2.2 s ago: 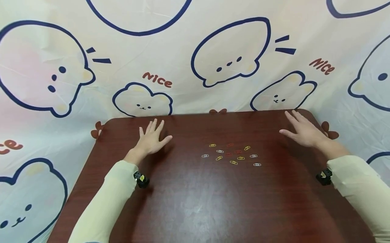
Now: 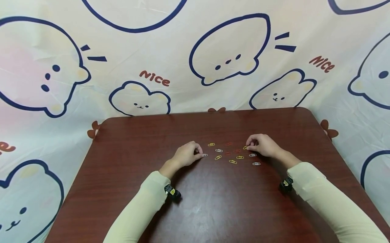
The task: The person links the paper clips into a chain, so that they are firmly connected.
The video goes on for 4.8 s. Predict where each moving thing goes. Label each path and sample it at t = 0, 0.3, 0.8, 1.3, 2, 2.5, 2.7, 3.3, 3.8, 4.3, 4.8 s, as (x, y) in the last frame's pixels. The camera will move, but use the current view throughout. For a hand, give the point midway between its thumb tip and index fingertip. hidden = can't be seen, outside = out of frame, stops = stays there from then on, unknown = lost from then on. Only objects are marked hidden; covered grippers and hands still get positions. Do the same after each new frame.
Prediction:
white paper clip: (205, 155) (203, 151) (203, 149) (203, 145) (206, 138) (212, 135) (213, 135) (218, 134) stops
yellow paper clip: (246, 147) (245, 148) (245, 148) (247, 143) (245, 137) (237, 135) (234, 135) (223, 133) (220, 133) (221, 132) (224, 131)
left hand: (199, 156) (197, 151) (197, 149) (196, 146) (199, 139) (204, 137) (206, 136) (210, 135) stops
right hand: (243, 147) (243, 148) (243, 149) (246, 144) (243, 138) (236, 136) (233, 135) (223, 134) (219, 133) (221, 132) (223, 131)

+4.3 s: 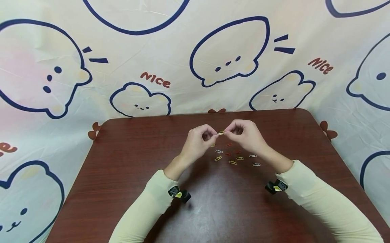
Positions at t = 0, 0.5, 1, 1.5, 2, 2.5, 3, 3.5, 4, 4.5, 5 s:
white paper clip: (219, 134) (218, 133) (218, 134) (223, 135) (221, 137) (219, 137) (216, 137) (210, 137) stops
yellow paper clip: (221, 133) (224, 131) (224, 132) (224, 132) (222, 133) (221, 134) (220, 133) (214, 134) stops
left hand: (212, 136) (210, 134) (211, 137) (212, 138) (214, 135) (214, 135) (212, 135) (205, 136) (202, 136) stops
right hand: (221, 133) (223, 132) (223, 132) (222, 132) (221, 133) (219, 134) (222, 133) (238, 134) (249, 142) (254, 148) (255, 153)

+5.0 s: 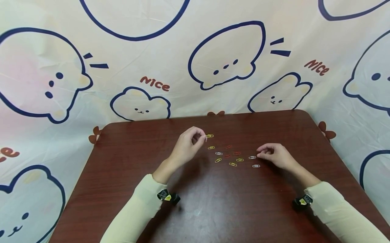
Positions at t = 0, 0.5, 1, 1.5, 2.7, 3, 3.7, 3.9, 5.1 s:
white paper clip: (252, 157) (252, 157) (252, 157) (251, 158) (254, 152) (256, 148) (255, 140) (252, 136) (220, 135)
right hand: (254, 154) (252, 156) (251, 157) (249, 158) (252, 154) (254, 149) (254, 141) (251, 138) (219, 135)

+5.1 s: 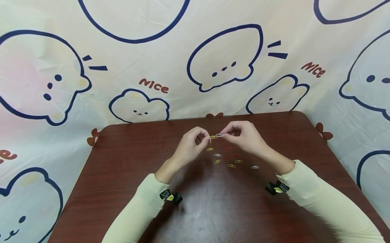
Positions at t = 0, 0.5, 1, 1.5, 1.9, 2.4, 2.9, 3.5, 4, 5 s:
white paper clip: (210, 140) (211, 141) (211, 140) (210, 140) (223, 140) (215, 143) (213, 145) (208, 145) stops
white paper clip: (219, 136) (215, 136) (217, 135) (219, 135) (218, 133) (216, 134) (215, 135) (211, 136) stops
right hand: (218, 136) (214, 136) (217, 135) (219, 134) (217, 134) (215, 135) (214, 135) (236, 142) (249, 151) (253, 165)

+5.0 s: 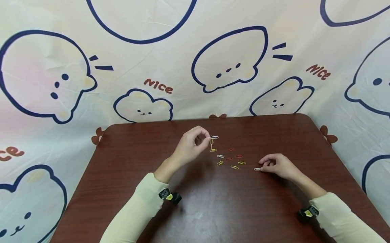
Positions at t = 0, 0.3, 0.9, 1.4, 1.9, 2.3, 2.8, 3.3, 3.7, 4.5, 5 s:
white paper clip: (215, 137) (215, 138) (216, 137) (216, 138) (216, 138) (216, 137) (216, 138) (217, 137) (218, 138) (220, 138) (222, 139)
white paper clip: (258, 169) (257, 169) (256, 168) (256, 170) (256, 169) (257, 160) (260, 151) (259, 146) (257, 142) (244, 137) (234, 137)
right hand: (256, 167) (255, 168) (254, 168) (254, 170) (255, 169) (255, 160) (259, 152) (257, 147) (255, 143) (243, 137) (232, 136)

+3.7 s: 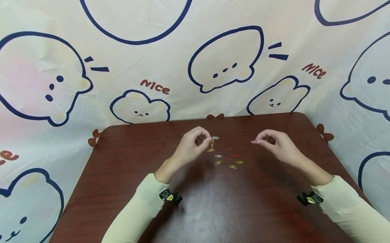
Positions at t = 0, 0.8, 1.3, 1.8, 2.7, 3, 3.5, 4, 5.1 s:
white paper clip: (212, 146) (214, 147) (215, 147) (218, 148) (216, 148) (214, 148) (226, 150) (224, 148) (211, 154)
yellow paper clip: (212, 142) (215, 142) (216, 143) (218, 143) (217, 143) (216, 143) (228, 145) (224, 145) (213, 148)
white paper clip: (215, 138) (218, 138) (220, 139) (221, 139) (220, 140) (219, 140) (227, 141) (223, 142) (214, 142)
white paper clip: (254, 142) (241, 136) (231, 136) (223, 138) (224, 139) (226, 139) (227, 137) (225, 138) (218, 137)
left hand: (206, 140) (209, 140) (210, 141) (212, 141) (212, 141) (211, 141) (212, 144) (216, 141) (209, 139)
right hand: (252, 143) (241, 137) (229, 136) (221, 137) stops

